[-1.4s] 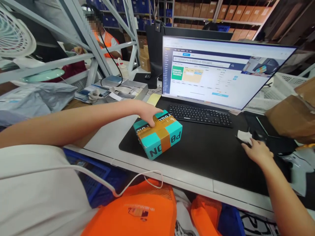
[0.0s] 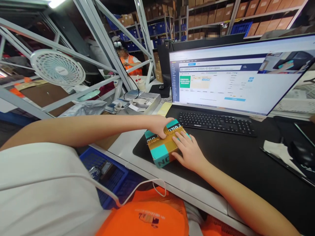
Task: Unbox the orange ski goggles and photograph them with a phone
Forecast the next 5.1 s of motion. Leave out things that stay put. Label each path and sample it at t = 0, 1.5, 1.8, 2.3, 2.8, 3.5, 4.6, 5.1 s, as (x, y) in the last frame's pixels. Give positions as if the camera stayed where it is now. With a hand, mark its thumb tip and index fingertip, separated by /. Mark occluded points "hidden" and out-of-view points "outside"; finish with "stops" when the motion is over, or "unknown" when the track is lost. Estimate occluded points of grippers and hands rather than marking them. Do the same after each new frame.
teal cardboard box: (166, 142) (167, 141) (165, 140) (173, 139) (181, 139) (207, 150) stops
thin black knife: (288, 168) (274, 156) (280, 161) (300, 175) (215, 146) (209, 158) (239, 155) (268, 160)
left hand: (164, 137)/(174, 119) (160, 136)/(158, 126) (152, 138)/(148, 129) (159, 130)/(158, 122) (169, 125)/(169, 119) (196, 156)/(186, 127) (194, 154)/(188, 128) (198, 146)/(201, 134)
right hand: (173, 152)/(172, 137) (281, 165)/(288, 163) (288, 170)/(298, 171) (301, 178)/outside (215, 145)/(212, 154) (217, 166)/(215, 154) (242, 161)/(244, 153) (275, 164)/(273, 161)

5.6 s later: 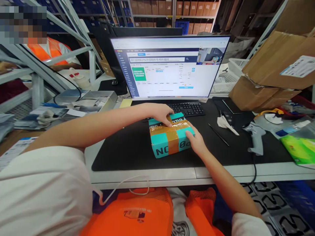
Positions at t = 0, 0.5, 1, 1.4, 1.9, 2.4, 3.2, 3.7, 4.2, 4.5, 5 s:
teal cardboard box: (171, 134) (173, 137) (170, 131) (167, 134) (166, 131) (166, 136) (165, 136) (174, 137) (174, 142) (173, 145) (172, 141)
black zippered goggle case: hidden hidden (168, 125) (168, 125) (168, 125) (168, 125) (168, 125) (168, 125) (169, 141) (167, 140) (160, 139)
left hand: (172, 127)/(174, 117) (171, 128)/(181, 117) (170, 109)/(164, 113) (166, 122)/(166, 123) (165, 128)/(166, 129) (140, 134)/(144, 132) (137, 148)/(138, 148) (167, 147)/(162, 126) (162, 151)/(168, 125) (160, 151)/(165, 125) (157, 154)/(159, 123)
right hand: (186, 130)/(185, 121) (188, 133)/(186, 123) (189, 133)/(186, 122) (176, 130)/(172, 121) (176, 140)/(179, 139) (189, 168)/(182, 162) (179, 125)/(187, 126) (204, 131)/(198, 129) (179, 144)/(176, 121) (181, 136)/(179, 127) (180, 129)/(178, 128)

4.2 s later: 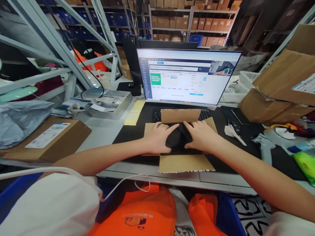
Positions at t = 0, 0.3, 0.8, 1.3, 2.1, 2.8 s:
teal cardboard box: (181, 142) (180, 144) (179, 140) (178, 142) (179, 145) (175, 139)
black zippered goggle case: (178, 138) (176, 137) (171, 136) stops
left hand: (170, 148)/(177, 125) (168, 148)/(175, 125) (165, 150)/(169, 123) (163, 157)/(169, 122) (161, 160)/(170, 125) (163, 156)/(169, 121)
right hand: (186, 144)/(185, 123) (188, 137)/(187, 129) (188, 130)/(186, 129) (192, 133)/(188, 132) (201, 141)/(197, 136) (175, 147)/(173, 127)

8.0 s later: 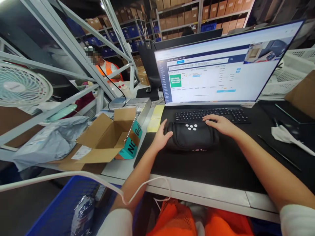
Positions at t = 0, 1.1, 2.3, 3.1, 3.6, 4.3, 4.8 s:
black zippered goggle case: (193, 135) (188, 133) (192, 134) (191, 134) (192, 134) (193, 138) (199, 146)
black computer mouse: (293, 129) (290, 125) (287, 124) stops
left hand: (173, 132)/(169, 120) (170, 129)/(171, 123) (169, 128)/(168, 130) (170, 128)/(169, 132) (170, 128)/(169, 132) (174, 134)/(171, 135) (180, 149)/(175, 144)
right hand: (205, 121)/(202, 122) (286, 124)/(288, 119) (280, 125)/(285, 120) (281, 125)/(285, 120) (281, 125)/(285, 120) (281, 125)/(286, 120) (282, 122)/(287, 118)

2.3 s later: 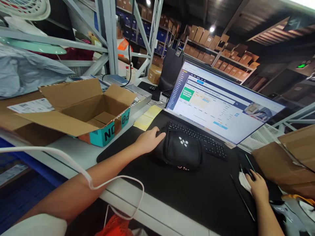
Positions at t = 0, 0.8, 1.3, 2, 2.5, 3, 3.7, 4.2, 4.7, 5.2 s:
black zippered goggle case: (181, 149) (181, 149) (181, 149) (184, 154) (190, 165) (187, 163) (173, 158) (178, 154) (185, 154) (184, 157)
left hand: (163, 133)/(158, 134) (163, 133)/(159, 137) (164, 133)/(160, 137) (167, 141)/(162, 141) (170, 160)/(164, 152) (169, 159)/(165, 154) (164, 144)/(168, 140) (163, 144)/(166, 141) (168, 167)/(164, 167) (163, 156)/(167, 150)
right hand: (246, 173)/(249, 171) (246, 173)/(248, 171) (246, 173)/(248, 171) (246, 174)/(249, 171) (248, 172)/(251, 169) (259, 156)/(253, 149) (172, 144)/(174, 147) (175, 174)/(176, 182) (175, 175)/(178, 180) (204, 175)/(205, 183)

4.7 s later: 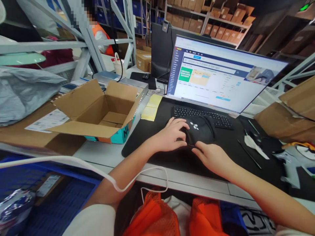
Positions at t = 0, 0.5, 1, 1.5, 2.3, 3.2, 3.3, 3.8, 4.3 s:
black zippered goggle case: (197, 131) (197, 134) (201, 136) (180, 126) (184, 125) (199, 132) stops
orange ski goggles: hidden hidden (197, 143) (178, 133) (185, 127) (197, 128) stops
left hand: (185, 145)/(182, 146) (178, 137)/(181, 132) (185, 133)/(186, 135) (163, 107)/(165, 106) (169, 111)/(164, 107) (182, 140)/(189, 126) (182, 138)/(188, 134) (183, 135)/(182, 139) (185, 137)/(183, 140)
right hand: (192, 149)/(196, 153) (216, 144)/(219, 150) (216, 118)/(218, 120) (188, 134)/(185, 130) (189, 135)/(191, 131) (200, 130)/(199, 128) (200, 129)/(199, 127) (204, 130)/(202, 128) (206, 131)/(202, 129)

